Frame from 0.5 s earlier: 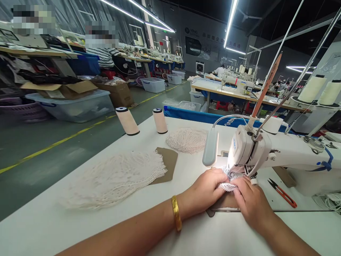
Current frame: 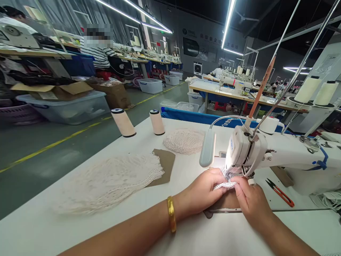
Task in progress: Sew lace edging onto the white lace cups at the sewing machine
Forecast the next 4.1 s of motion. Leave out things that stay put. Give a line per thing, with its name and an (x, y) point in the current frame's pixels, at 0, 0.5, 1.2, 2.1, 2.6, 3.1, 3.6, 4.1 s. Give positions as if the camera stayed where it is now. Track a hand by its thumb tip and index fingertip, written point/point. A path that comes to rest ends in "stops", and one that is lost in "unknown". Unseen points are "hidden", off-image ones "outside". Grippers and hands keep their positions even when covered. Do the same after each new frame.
white lace cup with edging: (226, 185) (226, 184) (227, 187) (225, 179) (224, 173) (224, 171) (223, 202) (225, 207)
right hand: (238, 184)/(230, 183) (239, 185)/(230, 182) (238, 207)/(232, 213) (239, 197)/(228, 195) (238, 189)/(228, 185) (236, 189)/(228, 179) (235, 198)/(223, 195) (240, 200)/(229, 204)

